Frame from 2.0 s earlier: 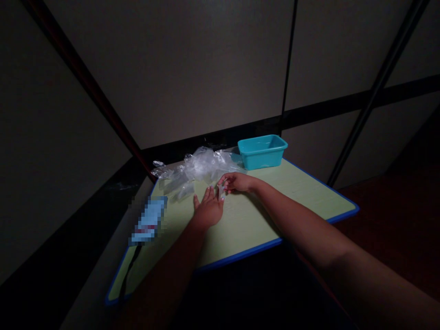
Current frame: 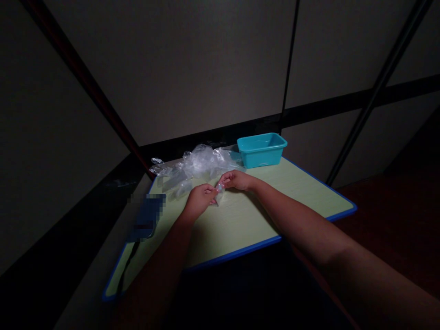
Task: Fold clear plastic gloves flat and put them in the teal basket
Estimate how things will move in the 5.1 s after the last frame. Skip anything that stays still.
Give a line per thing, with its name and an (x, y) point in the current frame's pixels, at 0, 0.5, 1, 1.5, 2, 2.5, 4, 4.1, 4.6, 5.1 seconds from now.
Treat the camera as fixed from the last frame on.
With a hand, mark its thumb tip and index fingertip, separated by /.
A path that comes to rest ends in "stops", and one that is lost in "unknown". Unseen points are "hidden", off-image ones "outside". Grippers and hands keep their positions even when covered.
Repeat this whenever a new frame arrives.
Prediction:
left hand: (221, 189)/(217, 192) (187, 185)/(173, 181) (208, 182)/(210, 185) (215, 191)/(213, 193) (215, 188)/(210, 191) (214, 183)/(212, 192) (223, 206)/(218, 206) (224, 206)/(220, 206) (215, 187)/(210, 200) (211, 193)/(209, 197)

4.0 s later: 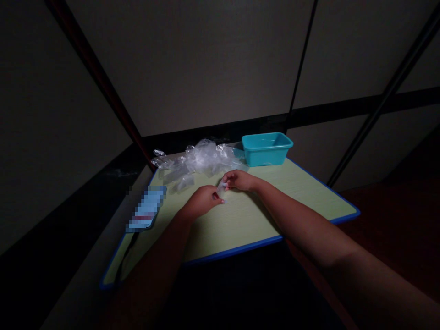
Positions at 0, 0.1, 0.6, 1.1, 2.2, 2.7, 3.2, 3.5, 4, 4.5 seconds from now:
left hand: (224, 202)/(220, 202) (225, 202)/(221, 202) (218, 182)/(211, 195) (213, 189)/(210, 192) (210, 189)/(209, 191) (206, 188)/(206, 190) (205, 191)/(206, 191) (207, 192)/(207, 191) (207, 193)/(208, 189) (218, 193)/(222, 187)

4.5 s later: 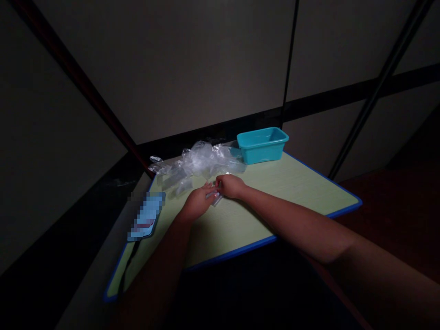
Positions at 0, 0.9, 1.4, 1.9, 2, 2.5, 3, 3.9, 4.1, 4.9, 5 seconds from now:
left hand: (216, 194)/(221, 188) (217, 197)/(213, 187) stops
right hand: (216, 190)/(217, 187) (222, 191)/(217, 185) (223, 189)/(220, 185) (217, 197)/(212, 178) stops

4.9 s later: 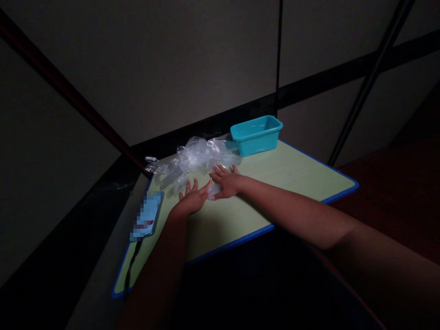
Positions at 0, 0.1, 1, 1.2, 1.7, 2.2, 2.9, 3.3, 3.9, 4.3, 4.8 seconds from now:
right hand: (211, 200)/(210, 173) (212, 201)/(210, 173) (222, 197)/(217, 198) (224, 195)/(219, 197) (223, 194)/(219, 195) (223, 199)/(217, 198) (223, 186)/(219, 185) (218, 206)/(213, 183) (219, 208)/(212, 184) (218, 210)/(212, 185) (208, 183)/(206, 178)

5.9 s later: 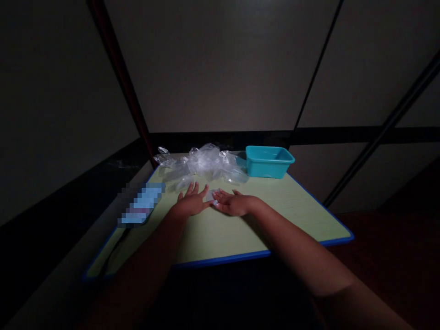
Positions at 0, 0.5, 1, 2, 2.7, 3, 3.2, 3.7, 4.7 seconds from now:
right hand: (213, 207)/(210, 195) (219, 203)/(214, 191) (215, 197)/(211, 190) (216, 196)/(211, 186) (218, 198)/(210, 188) (219, 199)/(216, 186) (218, 201)/(218, 185) (221, 200)/(216, 188) (223, 201)/(216, 189)

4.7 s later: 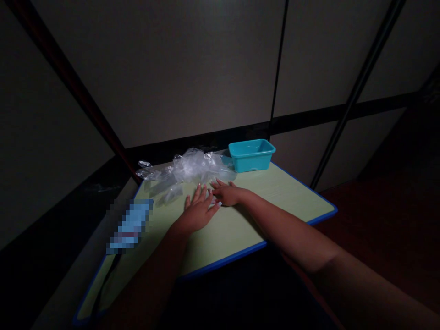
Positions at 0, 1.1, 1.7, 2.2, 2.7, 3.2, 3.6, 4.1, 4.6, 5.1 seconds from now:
left hand: (218, 203)/(214, 192) (212, 199)/(210, 191) (201, 198)/(193, 191) (220, 198)/(211, 190) (218, 202)/(208, 192) (220, 206)/(212, 193) (218, 207)/(211, 199) (202, 197)/(202, 188) (201, 198)/(201, 190) (198, 197)/(198, 190)

